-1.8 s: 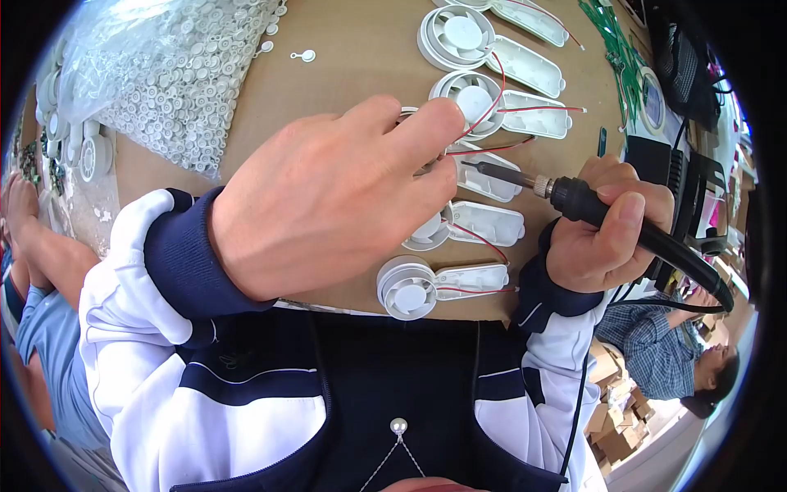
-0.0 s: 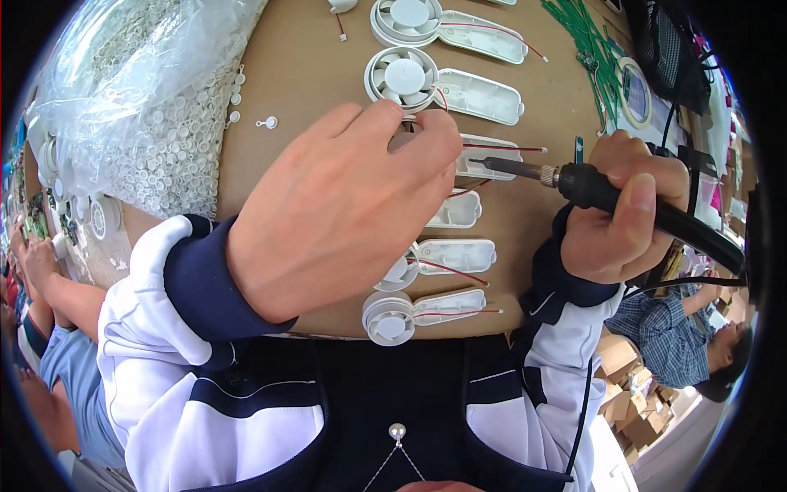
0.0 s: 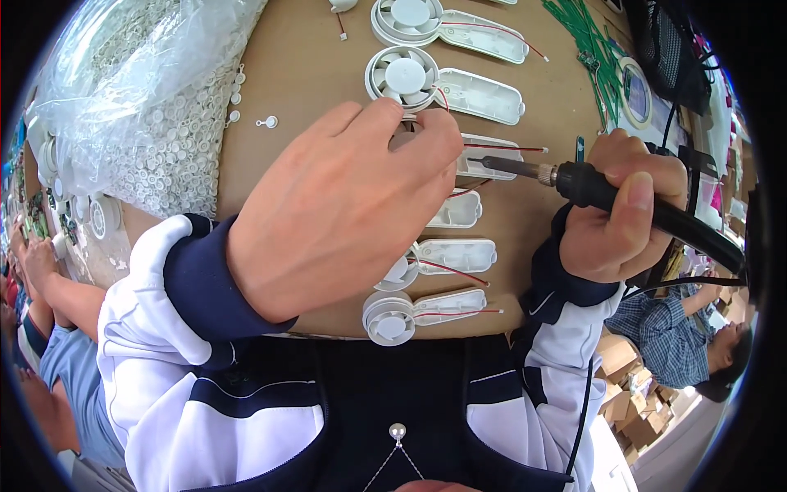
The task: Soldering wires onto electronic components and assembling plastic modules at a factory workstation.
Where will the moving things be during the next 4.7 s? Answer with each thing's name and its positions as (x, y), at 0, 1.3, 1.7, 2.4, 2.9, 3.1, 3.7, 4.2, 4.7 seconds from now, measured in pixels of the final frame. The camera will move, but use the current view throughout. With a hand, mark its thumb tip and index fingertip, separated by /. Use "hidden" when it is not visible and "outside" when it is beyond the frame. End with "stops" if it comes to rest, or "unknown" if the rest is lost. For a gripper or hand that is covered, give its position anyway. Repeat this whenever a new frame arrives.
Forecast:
black soldering iron: (588, 187) (572, 178) (636, 170) (594, 130) (575, 123) (574, 123) (574, 123) (637, 114) (604, 81)
white mini fan housing: (467, 154) (467, 153) (456, 157) (448, 169) stops
white mini fan housing: (443, 26) (443, 26) (443, 26) (443, 26) (443, 26) (443, 26) (443, 26) (443, 26) (453, 48)
left hand: (399, 178)/(437, 145) (401, 178)/(441, 148) (395, 185)/(436, 155) (381, 126)/(432, 98) (379, 125)/(433, 96) (383, 125)/(436, 93) (388, 125)/(442, 93) (381, 118)/(439, 94) (376, 75)/(427, 59)
right hand: (628, 180)/(615, 175) (600, 163)/(595, 167) (667, 159)/(654, 149) (633, 130)/(610, 112) (613, 119)/(589, 109) (614, 117)/(591, 105) (614, 112)/(592, 107) (659, 104)/(647, 94) (636, 75)/(618, 66)

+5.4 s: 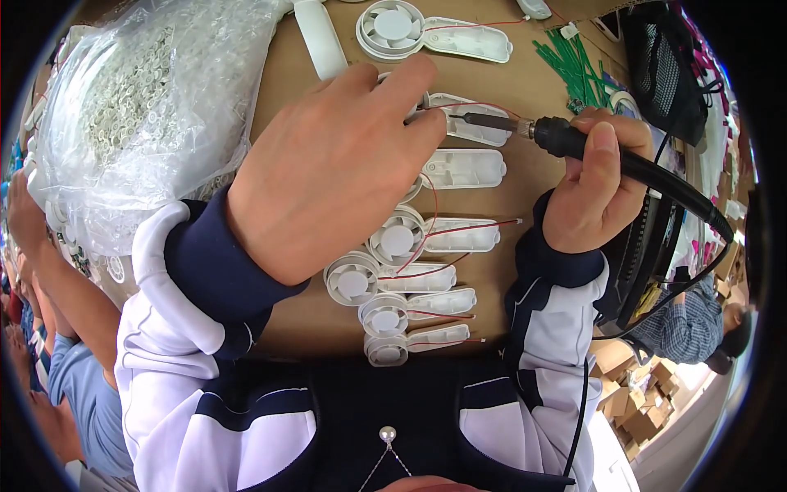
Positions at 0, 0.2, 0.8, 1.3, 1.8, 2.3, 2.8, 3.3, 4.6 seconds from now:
black soldering iron: (562, 138) (562, 138) (564, 140) (665, 143) (596, 103) (566, 89) (565, 85) (565, 84) (693, 306)
white mini fan housing: (437, 169) (437, 169) (437, 169) (437, 169) (437, 169) (437, 169) (437, 169) (437, 169) (447, 134)
white mini fan housing: (445, 113) (446, 115) (448, 114) (437, 126) (437, 126) (437, 126) (437, 126) (437, 126) (459, 86)
white mini fan housing: (425, 33) (425, 33) (425, 33) (425, 33) (446, 63) (447, 63) hidden hidden (441, 48)
left hand: (374, 137)/(425, 110) (374, 138)/(426, 110) (378, 138)/(430, 110) (387, 124)/(435, 94) (393, 83)/(426, 64) (390, 84)/(423, 66) unknown
right hand: (598, 128)/(579, 121) (599, 127)/(582, 124) (600, 125)/(583, 124) (700, 156)/(688, 132) (634, 98)/(612, 84) (601, 75)/(580, 72) (594, 69)/(578, 69) (595, 69)/(581, 73) (697, 317)/(700, 286)

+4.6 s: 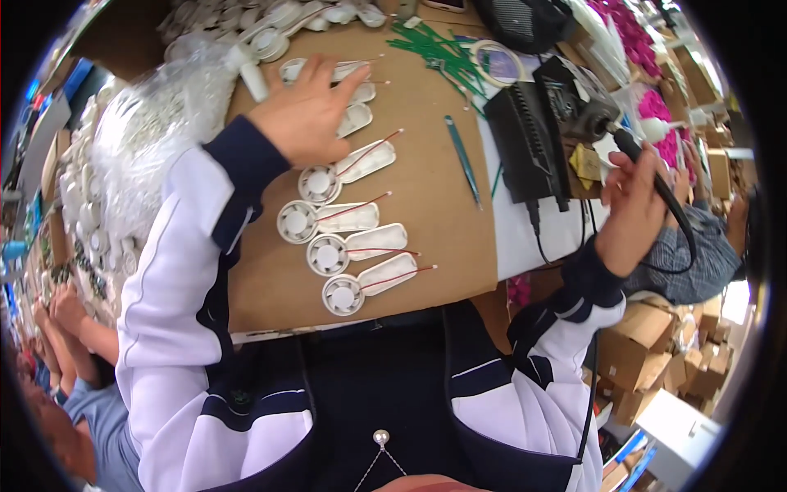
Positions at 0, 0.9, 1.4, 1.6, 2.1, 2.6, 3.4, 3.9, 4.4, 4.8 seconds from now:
black soldering iron: (630, 146) (594, 129) stops
white mini fan housing: (366, 284) (366, 284) (366, 284) (366, 284) (374, 260) (304, 227) hidden hidden hidden hidden
white mini fan housing: (353, 248) (353, 248) (353, 248) (353, 248) (341, 245) (288, 214) hidden hidden hidden hidden
white mini fan housing: (323, 219) (323, 219) (323, 219) (323, 219) (308, 213) (240, 186) hidden hidden hidden hidden
white mini fan housing: (343, 171) (343, 171) (343, 171) (343, 171) (353, 192) (304, 184) hidden hidden hidden hidden
left hand: (328, 132)/(364, 67) (91, 99)/(88, 69) (135, 178)/(111, 131) (361, 303)/(378, 225) (347, 259)/(365, 201) (314, 235)/(299, 212) (65, 160)/(50, 139) (247, 56)/(303, 2) (290, 35)/outside (359, 154)/(386, 118)
right hand: (652, 163)/(642, 143) (517, 222)/(514, 203) (407, 153)/(398, 123) (367, 156)/(357, 127) (378, 234)/(360, 198) (334, 270)/(305, 189) (316, 154)/(307, 104) (347, 125)/(354, 81) (372, 90)/(384, 63) (387, 80)/(390, 68)

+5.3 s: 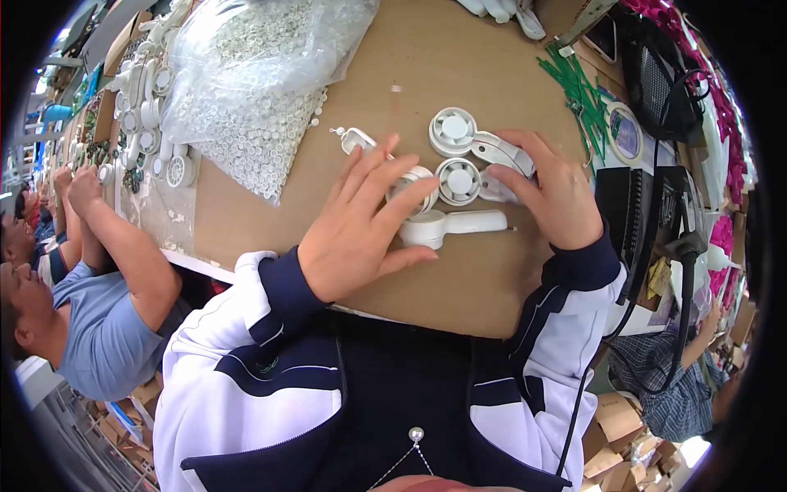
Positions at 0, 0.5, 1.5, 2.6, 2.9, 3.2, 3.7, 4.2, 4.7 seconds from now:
white mini fan housing: (477, 141) (475, 122) (492, 123) (473, 154) stops
white mini fan housing: (480, 183) (500, 201) (445, 196) stops
white mini fan housing: (384, 167) (410, 195) (416, 283) (440, 231) stops
white mini fan housing: (446, 225) (451, 272) (406, 329) (429, 283) stops
white mini fan housing: hidden hidden hidden hidden hidden hidden (521, 95) (533, 83) (498, 74)
white mini fan housing: hidden hidden hidden hidden hidden hidden (470, 42) (481, 95) (455, 109)
left hand: (423, 257)/(436, 187) (421, 287)/(427, 261) (392, 320)/(396, 305) (502, 124)/(524, 53) (495, 20)/outside outside (481, 114)/(512, 98) (456, 88)/(480, 76) (415, 23)/(422, 10)
right hand: (496, 171)/(501, 140) (515, 186)/(515, 155) (518, 162)/(518, 136) (508, 149)/(511, 127) (507, 136)/(512, 117) (503, 136)/(508, 115) (522, 118)/(530, 107) (531, 105)/(543, 96) (514, 108)/(505, 83)

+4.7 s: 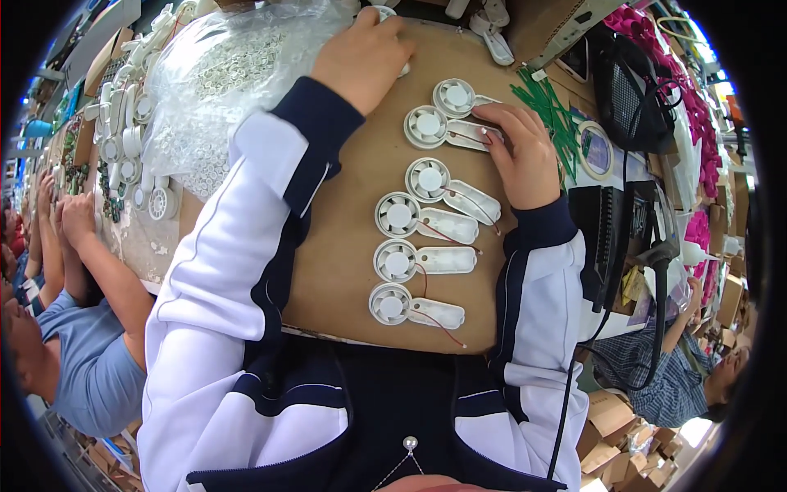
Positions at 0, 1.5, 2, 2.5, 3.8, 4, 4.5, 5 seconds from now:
white mini fan housing: (419, 261) (421, 268) (414, 278) stops
white mini fan housing: (475, 105) (455, 130) stops
white mini fan housing: (391, 37) (450, 109) stops
teal tweezers: hidden (530, 208) (530, 208) (530, 208) (533, 217) (550, 197) (588, 257) (510, 285)
handful of small white plastic buttons: hidden hidden hidden hidden hidden (157, 90) (338, 227) (389, 268)
left hand: (394, 52)/(401, 38) (403, 335)/(435, 291) (396, 306)/(420, 261) (233, 66)/(243, 43) (251, 20)/(251, 19) (181, 16)/(192, 13) (325, 178)/(373, 178) (381, 205)/(447, 217)
right hand: (489, 135)/(480, 111) (504, 187)/(499, 158) (440, 276)/(424, 261) (553, 356)/(547, 368) (537, 250)/(547, 222) (547, 237)/(554, 217) (557, 255)/(565, 238) (471, 288)/(480, 277)

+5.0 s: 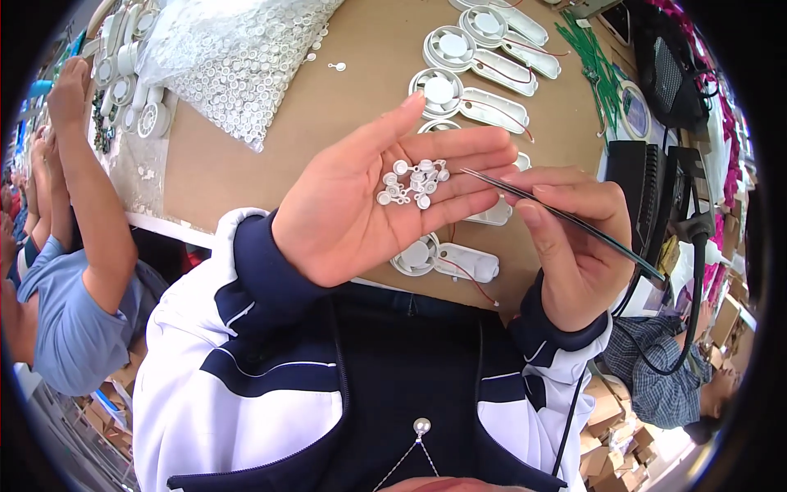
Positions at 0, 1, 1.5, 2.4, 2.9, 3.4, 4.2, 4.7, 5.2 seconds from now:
teal tweezers: (566, 219) (559, 205) (545, 242) (538, 293) (517, 296) stops
handful of small white plastic buttons: (412, 182) (411, 204) (405, 201) hidden hidden hidden hidden hidden hidden
small white plastic button: hidden (454, 171) (444, 161) (462, 255) hidden hidden hidden hidden hidden
left hand: (411, 96)/(488, 130) (440, 169)/(481, 157) (432, 155)/(469, 147) (381, 222)/(407, 212) (400, 267)/(433, 249) (401, 269)/(435, 252) (390, 266)/(426, 251) (392, 266)/(426, 251) unknown
right hand: (518, 217)/(537, 198) (502, 214)/(518, 182) (492, 222)/(499, 206) (499, 293)/(505, 284) (478, 288)/(480, 277) stops

